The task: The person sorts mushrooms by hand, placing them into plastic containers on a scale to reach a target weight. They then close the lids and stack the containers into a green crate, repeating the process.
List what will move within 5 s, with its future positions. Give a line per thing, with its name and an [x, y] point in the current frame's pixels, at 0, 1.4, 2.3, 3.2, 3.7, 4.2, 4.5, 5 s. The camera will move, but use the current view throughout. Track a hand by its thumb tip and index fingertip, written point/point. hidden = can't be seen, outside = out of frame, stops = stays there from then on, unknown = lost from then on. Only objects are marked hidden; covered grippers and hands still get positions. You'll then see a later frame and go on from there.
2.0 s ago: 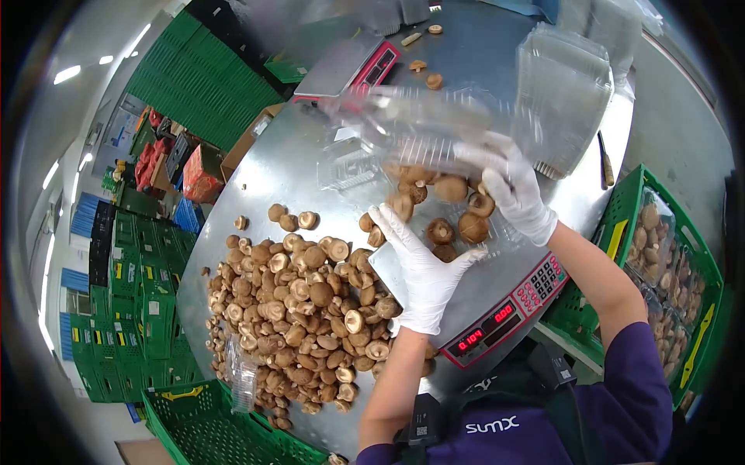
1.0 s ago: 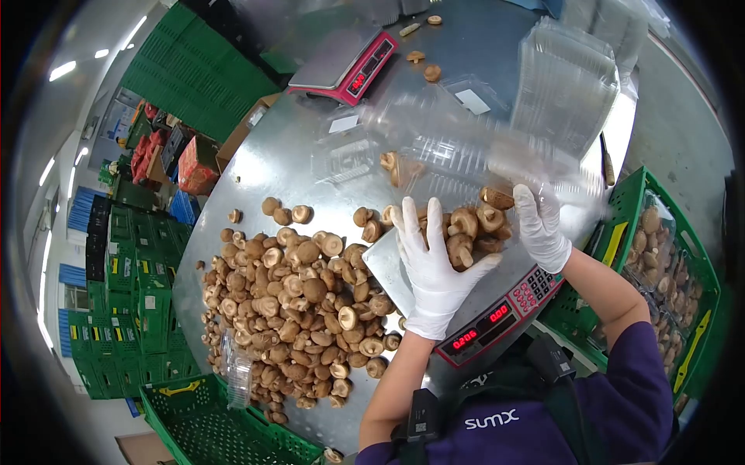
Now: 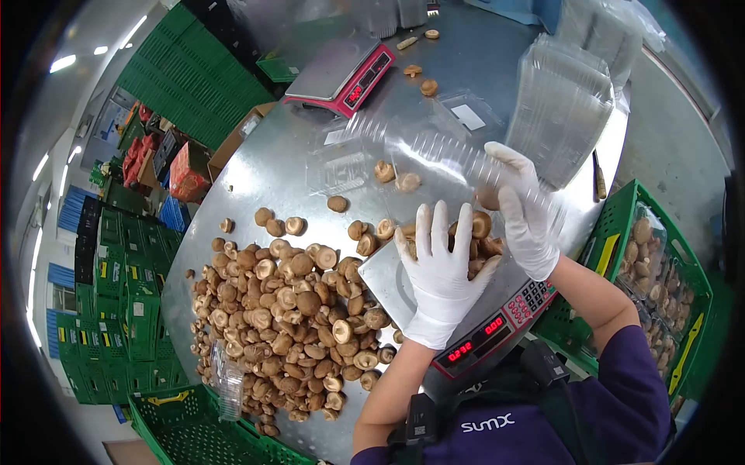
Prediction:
large clear clamshell container with label: [460, 163] [448, 64] hidden hidden hidden hidden hidden hidden
small clear container of mushrooms: [456, 242] [439, 258] stops
handful of brown mushrooms: hidden hidden hidden [389, 347] [320, 437] [305, 425] [310, 425] [327, 428]
left hand: [490, 261]/[466, 208] [481, 264]/[468, 235] [423, 293]/[397, 240] [394, 370]/[367, 343] [337, 431]/[317, 425] [325, 421]/[306, 414] [329, 423]/[312, 416] [341, 428]/[321, 421]
right hand: [500, 186]/[488, 155] [481, 72]/[464, 75] [456, 304]/[438, 260] [390, 351]/[381, 326] outside outside [281, 402]/[275, 394] [340, 429]/[326, 411]

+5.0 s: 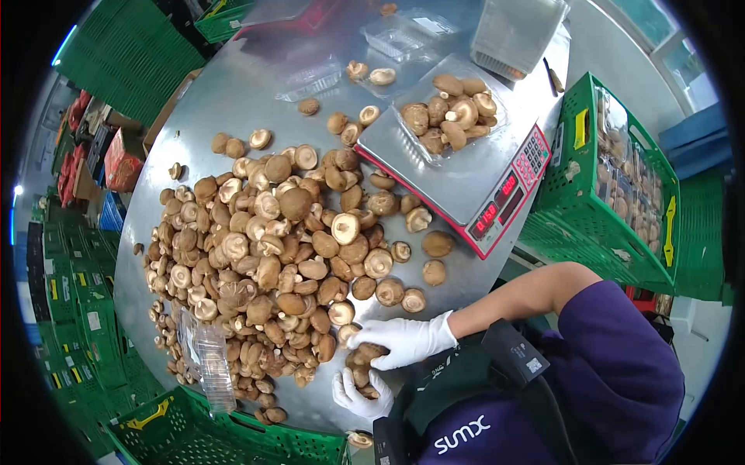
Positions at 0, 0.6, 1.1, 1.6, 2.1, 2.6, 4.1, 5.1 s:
handful of brown mushrooms: [364, 366] [386, 347] [390, 353] [346, 382] [362, 372] stops
large brown mushroom: [369, 352] [450, 184] [420, 124] [428, 138] [429, 141] hidden hidden hidden
left hand: [370, 370]/[343, 369] [390, 341]/[366, 333] [392, 350]/[368, 346] [339, 374]/[314, 386] [322, 401]/[300, 410] [461, 142]/[447, 105] [443, 112]/[433, 78] [437, 168]/[410, 155]
right hand: [376, 365]/[349, 348] [456, 205]/[454, 158] [442, 133]/[433, 98] [439, 154]/[436, 109] [523, 72]/[515, 61] [483, 95]/[471, 63] [464, 102]/[448, 73] [511, 114]/[497, 104]

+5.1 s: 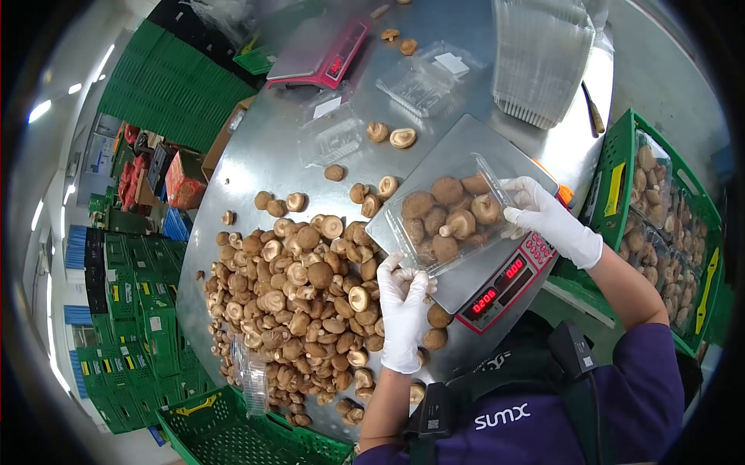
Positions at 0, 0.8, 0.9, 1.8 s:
small clear container of mushrooms: [452, 214] [445, 212] [445, 212] [704, 216]
left hand: [421, 273]/[402, 254] [295, 312]/[280, 300] [299, 325]/[286, 311] [512, 276]/[507, 245]
right hand: [507, 212]/[500, 192] [554, 137]/[544, 138] [534, 129]/[527, 131] [716, 244]/[709, 232]

